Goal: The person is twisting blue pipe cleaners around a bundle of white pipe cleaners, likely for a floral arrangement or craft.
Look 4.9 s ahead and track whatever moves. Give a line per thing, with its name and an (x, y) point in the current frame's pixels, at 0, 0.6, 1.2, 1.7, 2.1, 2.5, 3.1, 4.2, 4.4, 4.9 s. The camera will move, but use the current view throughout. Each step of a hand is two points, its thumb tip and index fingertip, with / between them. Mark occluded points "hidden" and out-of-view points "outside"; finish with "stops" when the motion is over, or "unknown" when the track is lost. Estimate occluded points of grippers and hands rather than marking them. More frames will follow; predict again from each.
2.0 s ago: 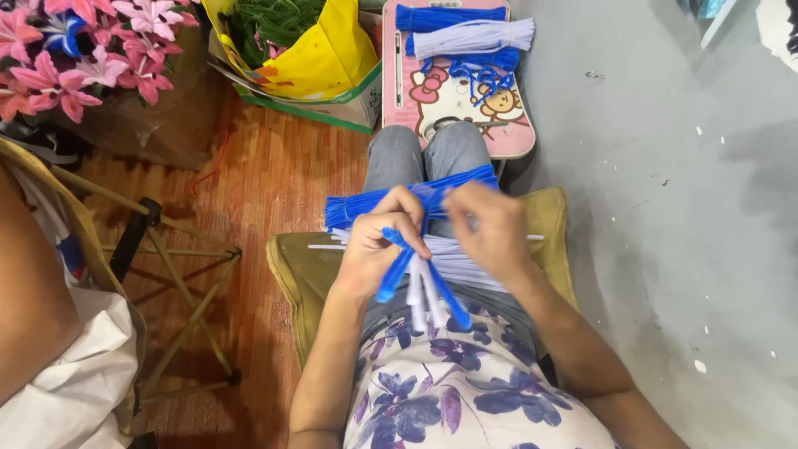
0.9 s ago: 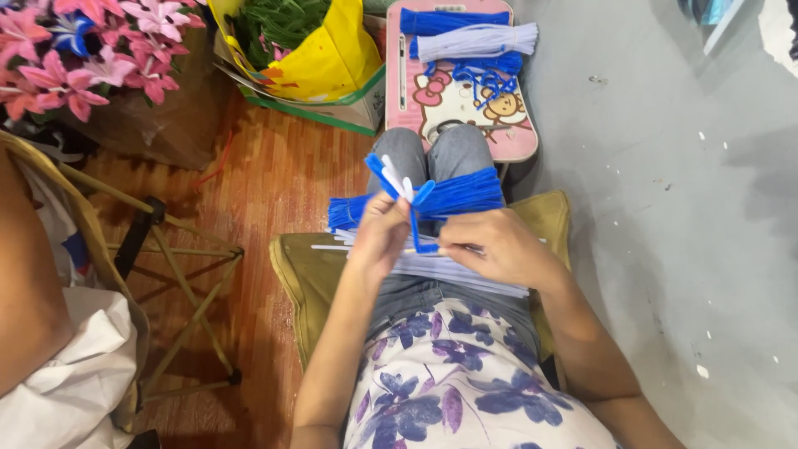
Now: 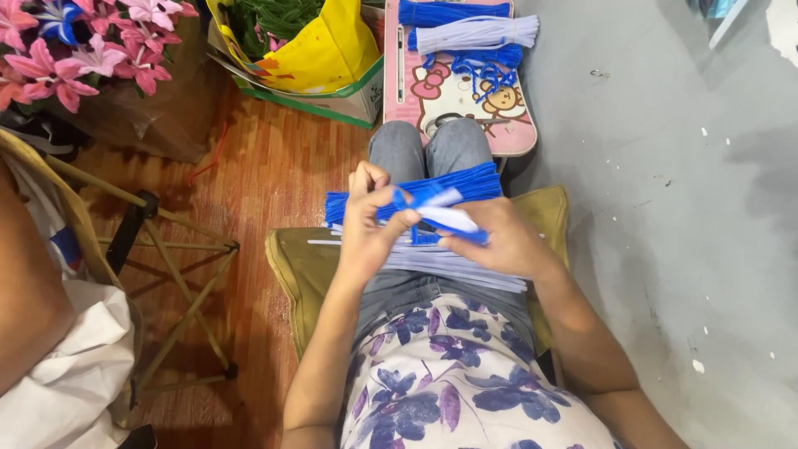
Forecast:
small blue and white pipe cleaner bunch: (430, 212) (426, 211) (410, 222) (428, 187) (435, 191) (428, 192) (375, 164) (423, 174) (417, 170) (403, 164)
left hand: (422, 210)/(411, 209) (417, 211)/(410, 218) (412, 214)/(412, 211) (416, 193)/(415, 194) (432, 206)/(429, 201) (417, 204)/(412, 201) (366, 176)/(361, 179) (407, 183)/(403, 195) (402, 183)/(400, 196) (391, 175)/(395, 184)
right hand: (442, 241)/(447, 225) (443, 233)/(443, 224) (440, 213)/(441, 213) (443, 210)/(442, 215) (447, 203)/(457, 207) (449, 193)/(456, 198) (409, 267)/(410, 267) (430, 196)/(434, 189) (428, 197)/(431, 191) (474, 184)/(474, 195)

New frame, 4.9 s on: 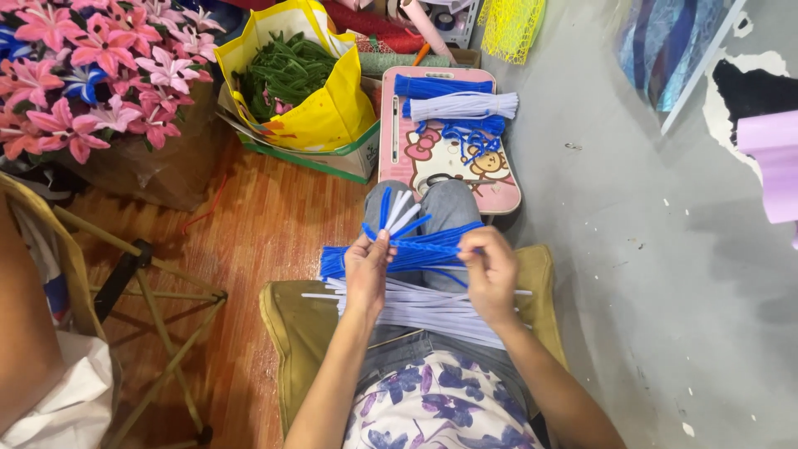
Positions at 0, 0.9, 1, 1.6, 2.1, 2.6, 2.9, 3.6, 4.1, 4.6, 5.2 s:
small blue and white pipe cleaner bunch: (397, 222) (451, 243) (446, 242) (430, 263) (434, 259) (435, 265) (435, 266) (458, 267) (440, 242) (461, 256) (465, 265)
left hand: (385, 231)/(388, 239) (437, 257)/(434, 266) (432, 255)/(431, 263) (435, 267)/(433, 263) (432, 263)/(430, 256) (432, 263)/(433, 263) (417, 262)/(419, 267) (440, 259)/(438, 266) (432, 250)/(428, 259) (450, 266)/(446, 270) (452, 278)/(449, 287)
right hand: (462, 243)/(463, 254) (543, 217)/(545, 222) (548, 218)/(556, 218) (440, 255)/(438, 256) (447, 256)/(448, 253) (441, 264)/(447, 269) (500, 234)/(495, 250) (537, 210)/(542, 215) (410, 259)/(410, 244) (426, 253)/(412, 255) (443, 255)/(417, 244)

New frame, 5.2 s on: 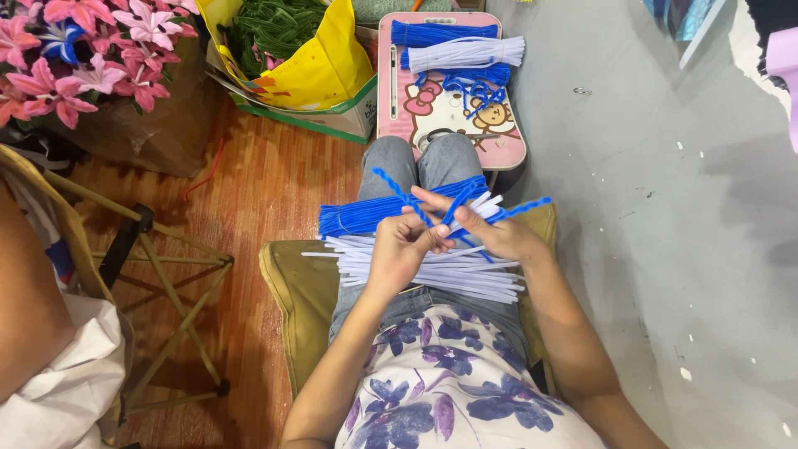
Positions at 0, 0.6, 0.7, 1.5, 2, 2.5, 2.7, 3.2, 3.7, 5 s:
small blue and white pipe cleaner bunch: (461, 215) (455, 231) (459, 223) (455, 217) (454, 218) (464, 223) (469, 215) (468, 218) (466, 217) (477, 219)
left hand: (449, 229)/(446, 239) (444, 241)/(433, 267) (446, 241)/(438, 258) (437, 211)/(446, 219) (438, 211)/(445, 220) (454, 234)/(458, 228) (461, 235)/(463, 234) (447, 221)/(466, 219) (458, 229)/(461, 246) (472, 242)/(456, 225)
right hand: (437, 203)/(411, 194) (412, 230)/(409, 242) (417, 216)/(400, 226) (434, 203)/(404, 188) (429, 199)/(403, 186) (420, 214)/(409, 227) (442, 203)/(418, 214) (463, 195)/(417, 197) (463, 193)/(417, 201) (491, 184)/(436, 190)

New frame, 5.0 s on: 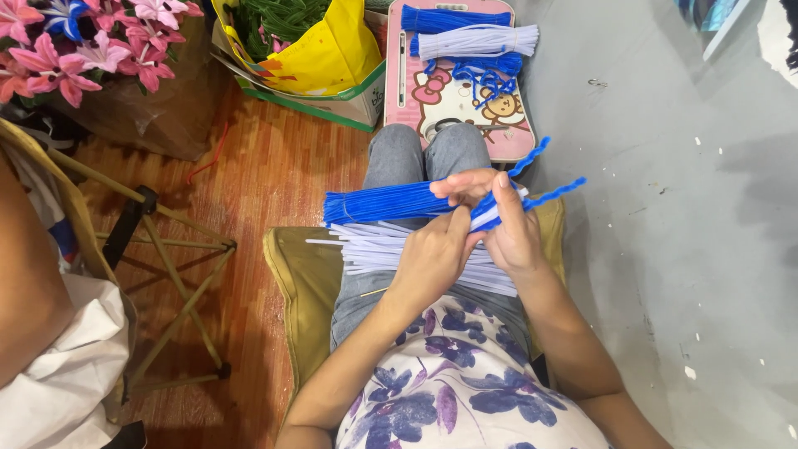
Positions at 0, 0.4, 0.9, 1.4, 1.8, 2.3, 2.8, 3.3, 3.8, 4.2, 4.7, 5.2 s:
small blue and white pipe cleaner bunch: (489, 211) (490, 210) (479, 190) (465, 187) (447, 181) (478, 200) (482, 209) (483, 214) stops
left hand: (482, 234)/(466, 216) (480, 232)/(472, 225) (465, 214)/(467, 215) (450, 200)/(455, 206) (439, 193)/(446, 197) (471, 220)/(466, 225) (471, 223)/(470, 227) (468, 219)/(473, 219) (471, 228)/(462, 215) (463, 222)/(460, 216) (478, 219)/(481, 233) (475, 220)/(476, 215)
right hand: (506, 175)/(448, 180) (509, 176)/(449, 179) (477, 198)/(432, 172) (449, 193)/(428, 170) (449, 192)/(422, 184) (485, 192)/(440, 168) (485, 171)/(469, 210) (478, 184)/(448, 214) (499, 174)/(477, 213) (497, 181)/(473, 219) (520, 177)/(492, 216) (488, 193)/(453, 160)

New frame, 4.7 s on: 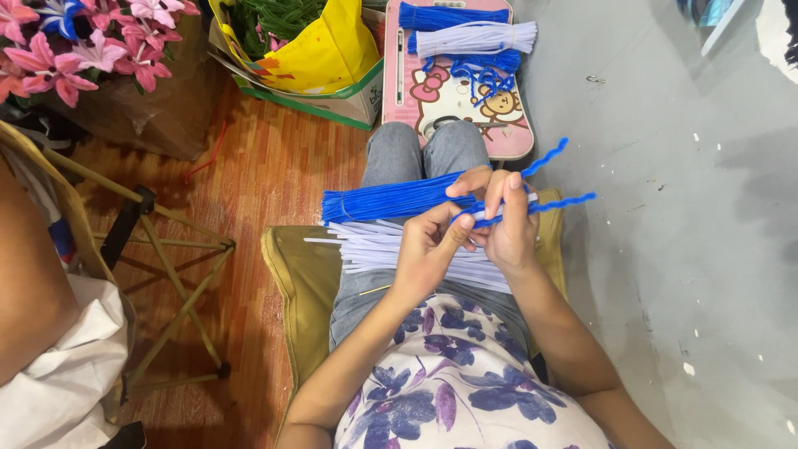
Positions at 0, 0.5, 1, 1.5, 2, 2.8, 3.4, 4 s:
small blue and white pipe cleaner bunch: (486, 212) (481, 213) (484, 212) (483, 209) (441, 200) stops
left hand: (477, 216)/(480, 230) (473, 217)/(475, 212) (473, 231)/(462, 206) (474, 225)/(476, 212) (421, 189)/(425, 190) (436, 205)/(434, 198) (439, 200)/(430, 193) (444, 203)/(435, 188)
right hand: (519, 174)/(491, 213) (487, 190)/(452, 156) (511, 177)/(459, 211) (514, 176)/(454, 190) (457, 193)/(430, 184) (465, 207)/(458, 199) (458, 208)/(458, 197) (467, 198)/(470, 190)

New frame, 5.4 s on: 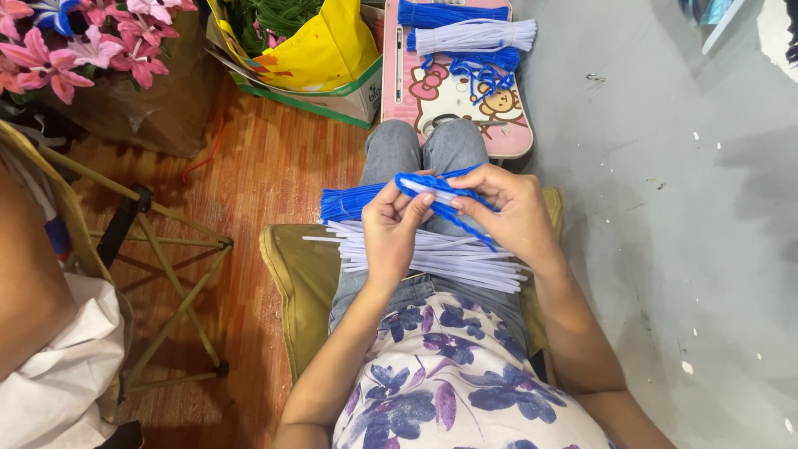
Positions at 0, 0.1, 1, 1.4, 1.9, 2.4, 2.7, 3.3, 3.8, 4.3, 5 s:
small blue and white pipe cleaner bunch: (436, 196) (436, 196) (428, 200) (428, 199) (426, 201) (426, 201) (426, 199) (430, 201) (426, 204) (419, 199) (418, 197)
left hand: (435, 193)/(431, 174) (439, 194)/(434, 170) (437, 195)/(426, 178) (435, 193)/(424, 176) (445, 193)/(438, 192) (446, 197)/(432, 202) (444, 198)/(429, 200) (454, 197)/(439, 197) (448, 194)/(437, 201) (430, 190)/(423, 193) (429, 192)/(420, 196)
right hand: (454, 200)/(452, 183) (453, 201)/(451, 183) (450, 198)/(451, 195) (441, 217)/(445, 193) (444, 210)/(443, 190) (452, 194)/(449, 179) (451, 197)/(449, 184) (453, 203)/(453, 192) (455, 193)/(450, 187) (463, 183)/(467, 171) (435, 198)/(443, 190)

